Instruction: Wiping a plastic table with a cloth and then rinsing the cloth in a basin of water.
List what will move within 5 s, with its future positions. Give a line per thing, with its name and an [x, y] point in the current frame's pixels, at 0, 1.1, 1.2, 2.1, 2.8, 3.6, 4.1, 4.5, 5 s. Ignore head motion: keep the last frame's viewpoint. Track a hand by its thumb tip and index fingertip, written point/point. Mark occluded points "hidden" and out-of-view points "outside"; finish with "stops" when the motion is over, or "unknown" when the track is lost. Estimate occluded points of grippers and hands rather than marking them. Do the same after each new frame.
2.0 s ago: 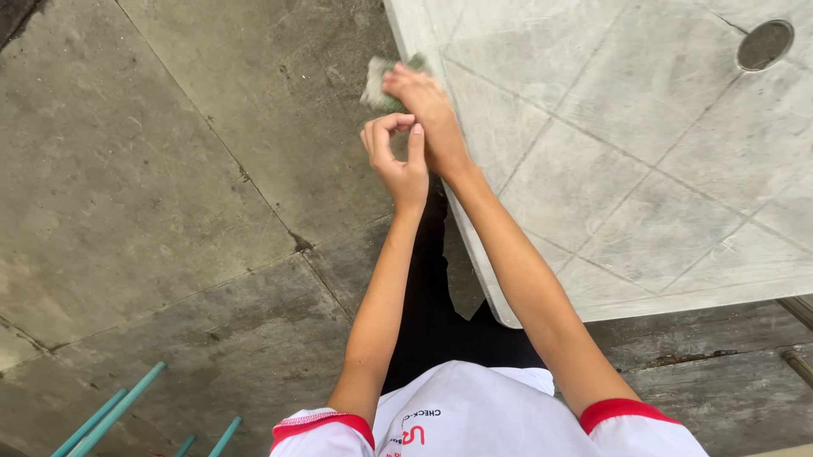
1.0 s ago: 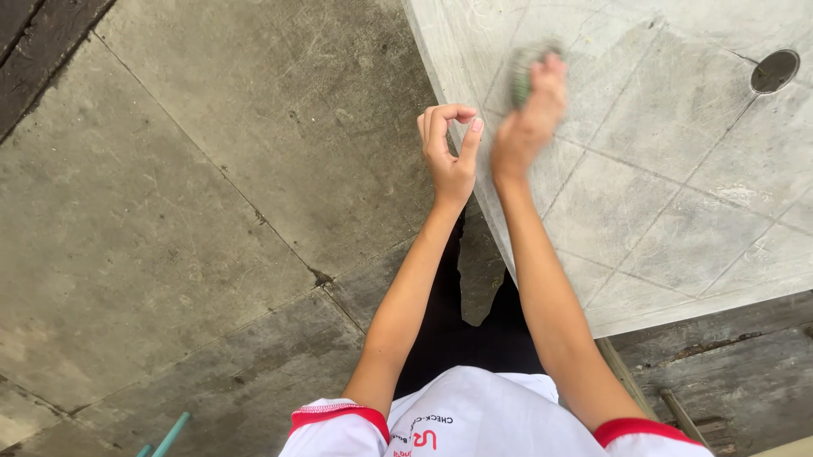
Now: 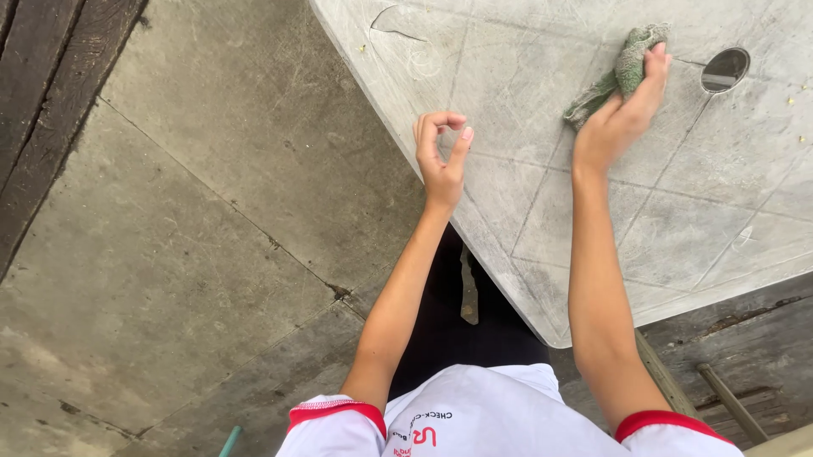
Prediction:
green and grey cloth: [625, 69] [475, 86] [393, 65] outside outside [710, 34] [680, 35] outside outside
left hand: [467, 133]/[460, 127] [407, 161]/[404, 156] [373, 140]/[369, 135] [285, 74]/[289, 72] [366, 2]/outside outside outside outside outside
right hand: [615, 88]/[631, 51] [476, 120]/[483, 74] [400, 101]/[391, 55] [426, 11]/outside outside [672, 52]/[733, 23] [649, 68]/[702, 29] outside outside

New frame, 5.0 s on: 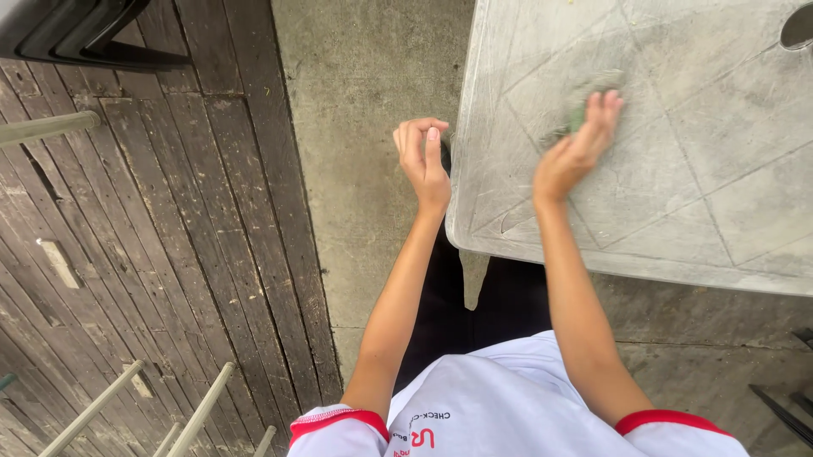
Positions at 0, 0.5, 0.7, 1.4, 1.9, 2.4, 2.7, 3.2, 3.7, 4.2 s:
green and grey cloth: [586, 104] [646, 77] [707, 62] outside outside outside outside outside outside outside
left hand: [433, 129]/[442, 129] [463, 98]/[472, 100] [507, 78]/[512, 83] outside/[642, 10] outside/[564, 10] outside/[440, 8] outside outside outside outside
right hand: [584, 123]/[596, 88] [653, 104]/[682, 51] [687, 94]/[735, 51] [733, 14]/outside [714, 17]/outside [529, 14]/outside outside outside outside outside

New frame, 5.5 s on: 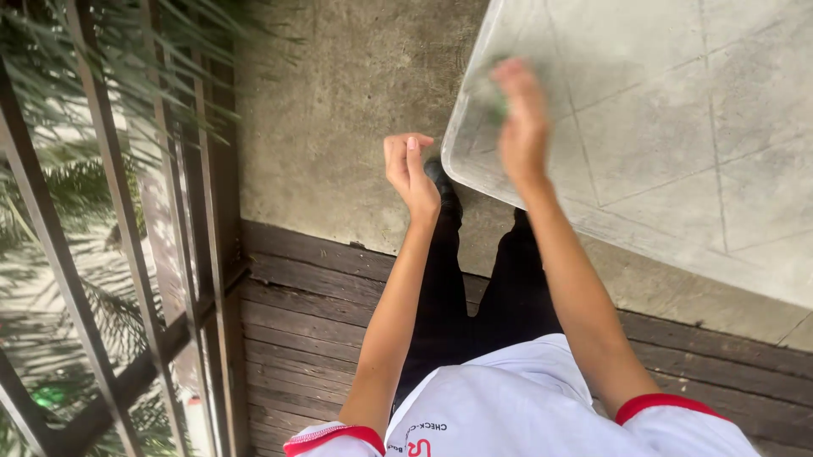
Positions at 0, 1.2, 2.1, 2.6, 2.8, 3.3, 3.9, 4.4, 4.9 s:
green and grey cloth: [498, 91] outside outside outside outside outside outside outside outside
left hand: [412, 141]/[429, 144] [548, 2]/[539, 16] outside outside outside outside outside outside outside
right hand: [523, 108]/[492, 75] outside outside outside outside outside outside outside outside

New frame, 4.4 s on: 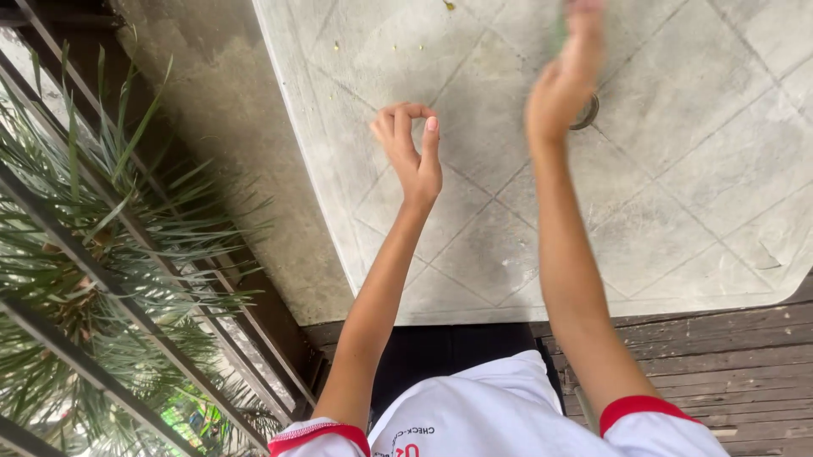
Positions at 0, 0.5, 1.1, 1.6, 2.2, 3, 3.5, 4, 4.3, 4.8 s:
green and grey cloth: [567, 23] outside outside [405, 64] [384, 83] [187, 12] [222, 18] [329, 66] [292, 54] [343, 127]
left hand: [434, 115]/[430, 113] [442, 99]/[436, 92] [395, 79]/[391, 72] [264, 84]/[275, 81] [223, 72]/[240, 76] [205, 34]/[217, 45] [222, 32]/[234, 43] [253, 103]/[268, 109] [225, 108]/[237, 109] [252, 178]/[265, 181]
right hand: [567, 57]/[577, 3] [590, 0]/outside outside [410, 94]/[413, 46] [383, 113]/[385, 65] [228, 26]/outside [246, 52]/[224, 23] [346, 113]/[325, 66] [305, 97]/[284, 52] [352, 145]/[341, 110]

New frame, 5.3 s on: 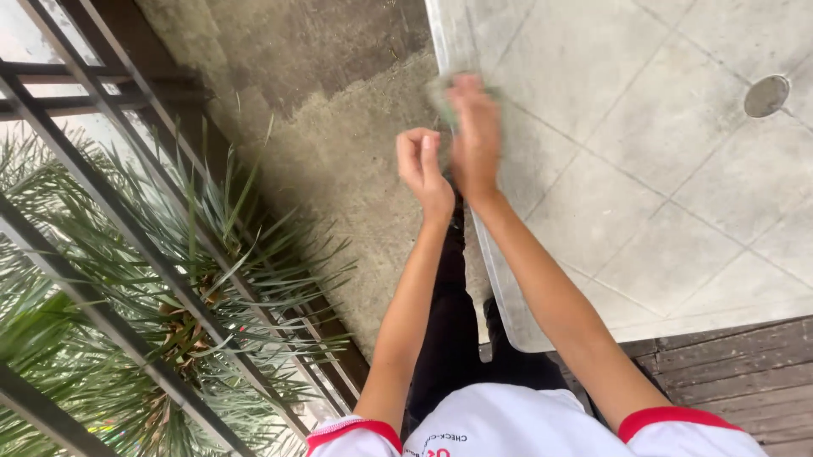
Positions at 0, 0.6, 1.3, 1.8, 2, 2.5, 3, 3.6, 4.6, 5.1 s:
green and grey cloth: [451, 98] [386, 98] [805, 332] outside outside outside outside outside hidden hidden
left hand: [428, 140]/[435, 143] [419, 98]/[435, 106] [778, 323]/[757, 323] outside outside outside outside outside unknown
right hand: [470, 129]/[451, 88] [420, 101]/[407, 71] outside outside outside outside outside outside unknown

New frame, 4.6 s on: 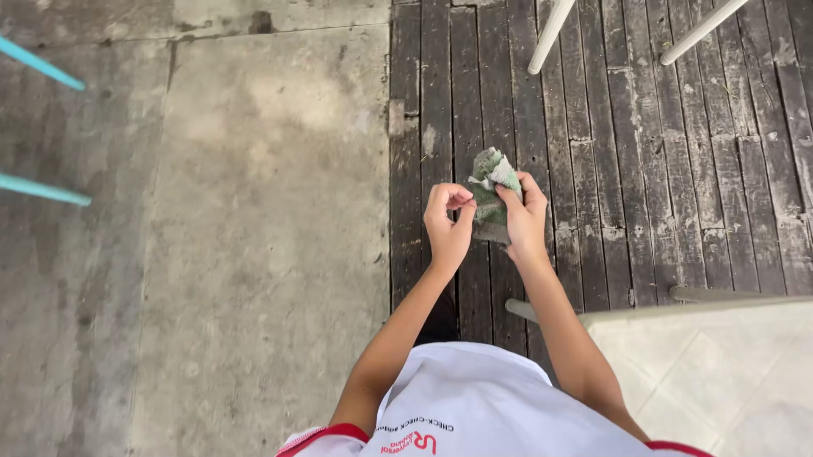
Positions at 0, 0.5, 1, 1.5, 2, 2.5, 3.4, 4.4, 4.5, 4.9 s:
green and grey cloth: [492, 193] outside outside outside outside outside outside outside outside outside
left hand: [471, 201]/[465, 198] outside outside outside outside outside outside outside outside outside
right hand: [502, 185]/[502, 178] outside outside outside outside outside outside outside outside outside

